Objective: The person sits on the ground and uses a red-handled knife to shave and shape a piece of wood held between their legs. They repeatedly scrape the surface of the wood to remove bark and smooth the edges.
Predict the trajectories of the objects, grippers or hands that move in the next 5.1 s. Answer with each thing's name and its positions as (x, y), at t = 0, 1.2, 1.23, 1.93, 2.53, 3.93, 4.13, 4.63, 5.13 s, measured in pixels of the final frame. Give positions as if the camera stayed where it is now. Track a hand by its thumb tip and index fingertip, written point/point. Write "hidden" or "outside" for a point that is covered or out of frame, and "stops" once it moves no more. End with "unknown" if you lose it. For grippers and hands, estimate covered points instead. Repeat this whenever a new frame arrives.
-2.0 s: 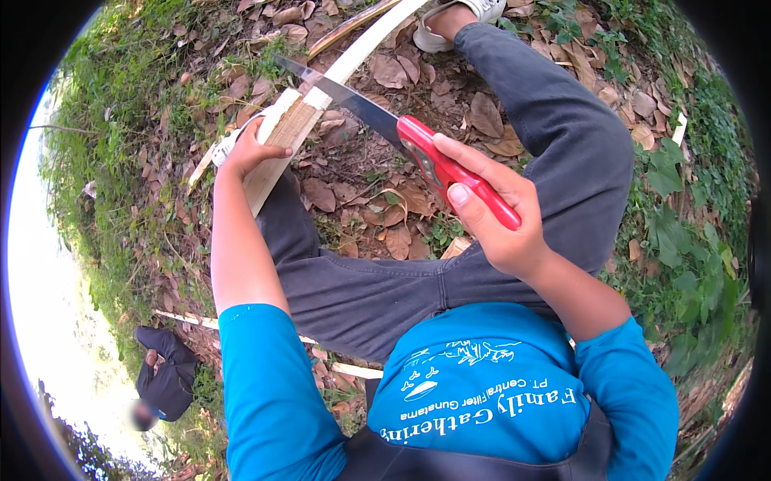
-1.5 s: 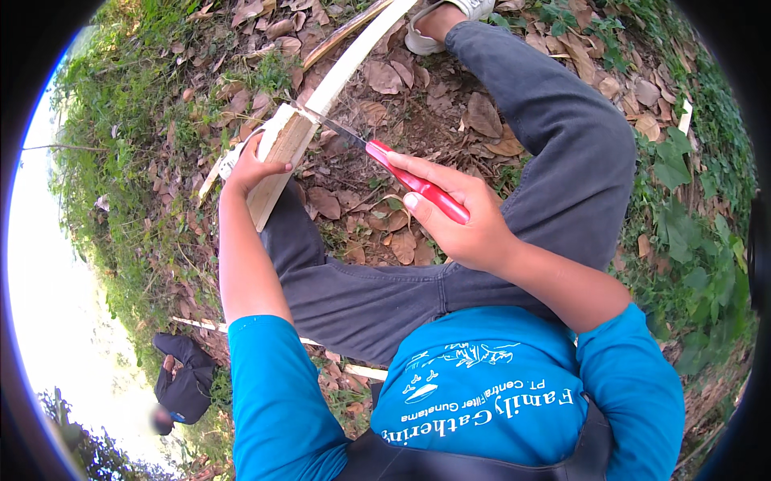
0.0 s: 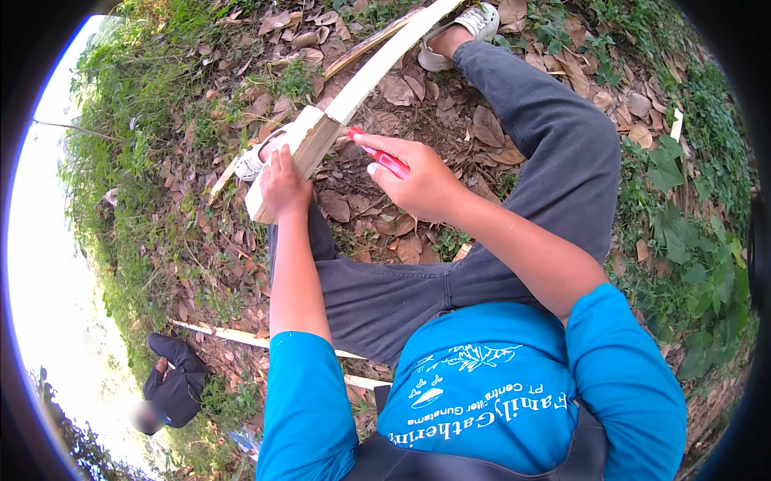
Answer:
red-handled saw knife: (357, 135) (389, 160) (388, 154) (328, 107) (343, 121) (349, 102) (338, 107) (380, 140) (327, 103)
left hand: (300, 178)/(285, 146) (302, 173)/(286, 143) (302, 173)/(286, 142) (316, 172)/(290, 145) (319, 169)/(284, 137) (316, 164)/(281, 145) (317, 164)/(278, 145) (317, 161)/(278, 145) (324, 161)/(284, 138)
right hand: (375, 170)/(360, 139) (419, 194)/(413, 154) (416, 190)/(410, 151) (345, 122)/(339, 99) (363, 142)/(359, 117) (366, 125)/(358, 103) (352, 132)/(344, 111) (408, 179)/(394, 147) (341, 119)/(333, 100)

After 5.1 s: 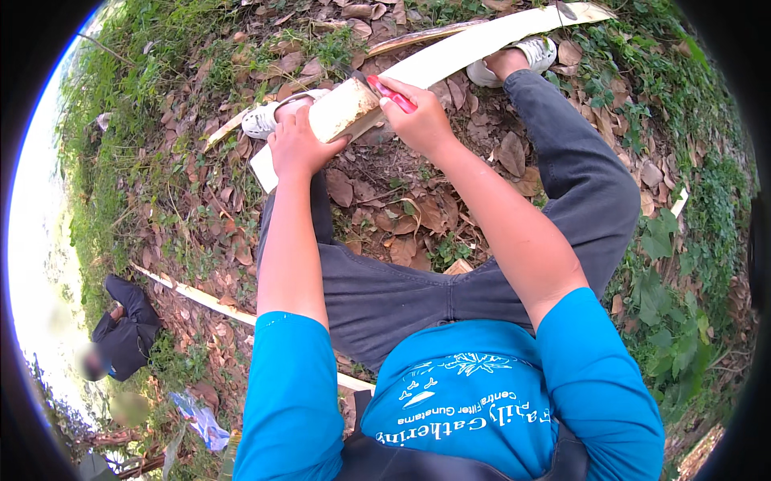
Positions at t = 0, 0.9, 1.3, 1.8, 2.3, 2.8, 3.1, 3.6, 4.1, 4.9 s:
red-handled saw knife: (372, 83) (444, 145) (369, 80) (444, 149) (399, 108) (370, 69) (384, 88) (416, 119) (409, 130) (386, 83)
long pale carved wooden plank: (400, 76) (395, 81) (408, 75) (396, 85) (402, 79) (420, 68) (423, 77) (401, 83) (401, 83) (424, 79)
left hand: (343, 140)/(308, 104) (342, 134)/(305, 102) (346, 141)/(309, 105) (343, 142)/(304, 106) (346, 140)/(305, 105) (352, 142)/(313, 100) (358, 153)/(316, 115) (351, 150)/(310, 116) (341, 146)/(304, 113) (360, 153)/(319, 116)
right hand: (383, 104)/(379, 81) (469, 186)/(459, 151) (377, 96)/(375, 77) (464, 189)/(456, 154) (416, 137)/(409, 109) (376, 75)/(374, 62) (398, 116)/(394, 89) (433, 144)/(427, 118) (428, 165)/(423, 135) (400, 113)/(397, 88)

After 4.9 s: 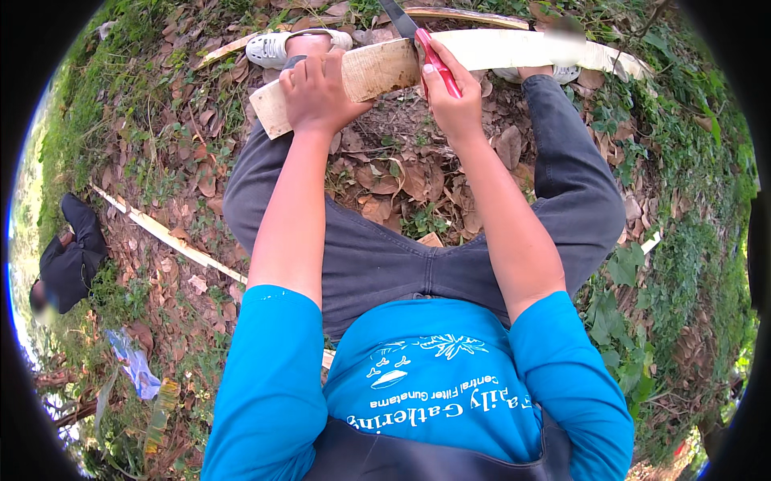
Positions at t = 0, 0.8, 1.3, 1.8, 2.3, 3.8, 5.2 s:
red-handled saw knife: (420, 38) (419, 28) (422, 65) (470, 83) (451, 83) (456, 78) (470, 117)
long pale carved wooden plank: (455, 49) (451, 35) (427, 49) (426, 43) (413, 42) (427, 49) (448, 59)
left hand: (364, 100)/(337, 51) (360, 91)/(339, 40) (349, 85)/(330, 37) (344, 67)/(331, 43) (341, 52)/(329, 39) (345, 79)/(338, 30) (368, 98)/(353, 37)
right hand: (425, 70)/(428, 47) (426, 38)/(424, 23) (425, 98)/(428, 72) (468, 126)/(474, 95) (449, 129)/(454, 98) (464, 126)/(465, 85) (480, 157)/(480, 122)

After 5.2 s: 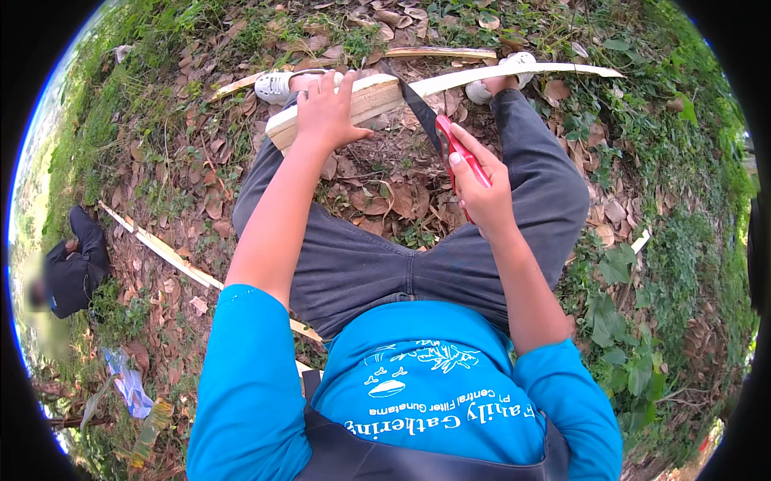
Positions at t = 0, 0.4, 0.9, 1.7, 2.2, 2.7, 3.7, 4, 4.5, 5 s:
red-handled saw knife: (442, 125) (447, 120) (422, 97) (410, 114) (403, 94) (401, 106) (399, 92) (441, 139) (386, 68) (401, 86)
long pale carved wooden plank: (426, 87) (439, 91) (414, 83) (409, 87) (421, 88) (416, 87) (419, 88) (414, 88) (435, 84) (431, 90)
left hand: (363, 123)/(351, 71) (361, 138)/(356, 84) (335, 125)/(338, 73) (340, 123)/(344, 77) (349, 129)/(348, 79) (363, 114)/(338, 78) (367, 121)/(343, 80) (362, 121)/(339, 81) (366, 125)/(344, 83) (373, 138)/(354, 97)
right hand: (452, 155)/(451, 130) (457, 154)/(456, 129) (426, 126)/(428, 101) (412, 150)/(420, 123) (405, 111)/(411, 95) (407, 139)/(414, 112) (403, 121)/(408, 97) (454, 175)/(455, 144) (389, 73)/(393, 62) (408, 117)/(412, 94)

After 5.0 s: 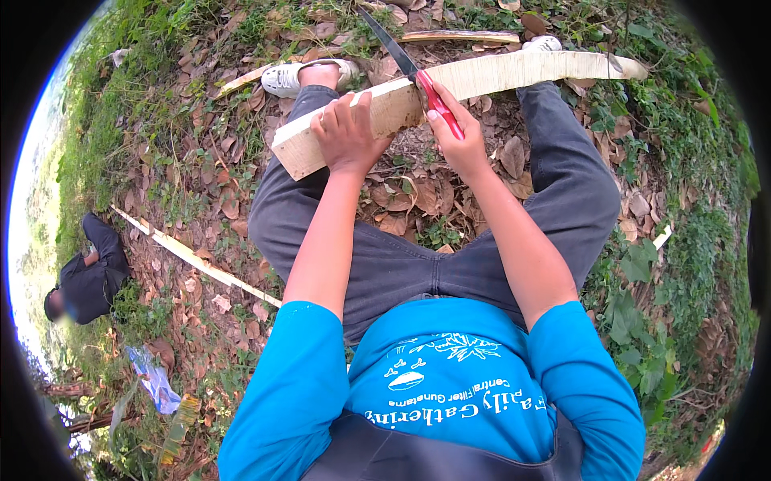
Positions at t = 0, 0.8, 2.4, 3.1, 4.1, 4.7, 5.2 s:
red-handled saw knife: (420, 79) (405, 58) (409, 65) (435, 48) (460, 137) (422, 67) (426, 92)
long pale carved wooden plank: (453, 82) (437, 67) (439, 68) (461, 61) (433, 68) (438, 61) (424, 65)
left hand: (392, 134)/(368, 93) (355, 118)/(346, 69) (378, 111)/(351, 81) (378, 110)/(350, 80) (377, 109)/(351, 80) (376, 108)/(348, 80) (374, 106)/(347, 76)
right hand: (430, 114)/(432, 87) (411, 88)/(415, 60) (411, 101)/(422, 72) (444, 90)/(453, 61) (467, 182)/(474, 146) (432, 87)/(431, 68) (431, 132)/(435, 101)

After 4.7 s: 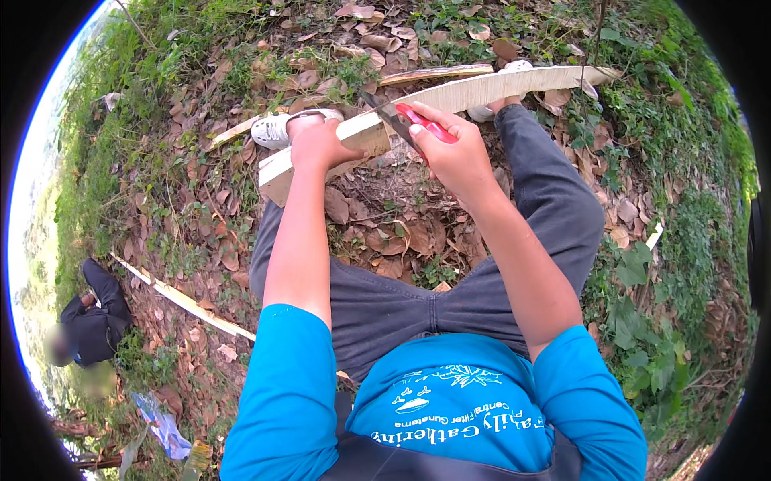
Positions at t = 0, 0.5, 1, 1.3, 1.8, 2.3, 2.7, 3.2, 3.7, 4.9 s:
red-handled saw knife: (402, 114) (409, 138) (387, 110) (401, 141) (399, 137) (404, 126) (400, 136) (398, 138) (401, 132) (476, 212)
right hand: (414, 133)/(411, 114) (417, 177)/(418, 145) (392, 134)/(396, 111) (408, 180)/(415, 148) (404, 179)/(411, 147) (413, 159)/(418, 127) (407, 174)/(414, 138) (402, 180)/(412, 147) (408, 169)/(413, 139) (485, 265)/(494, 220)

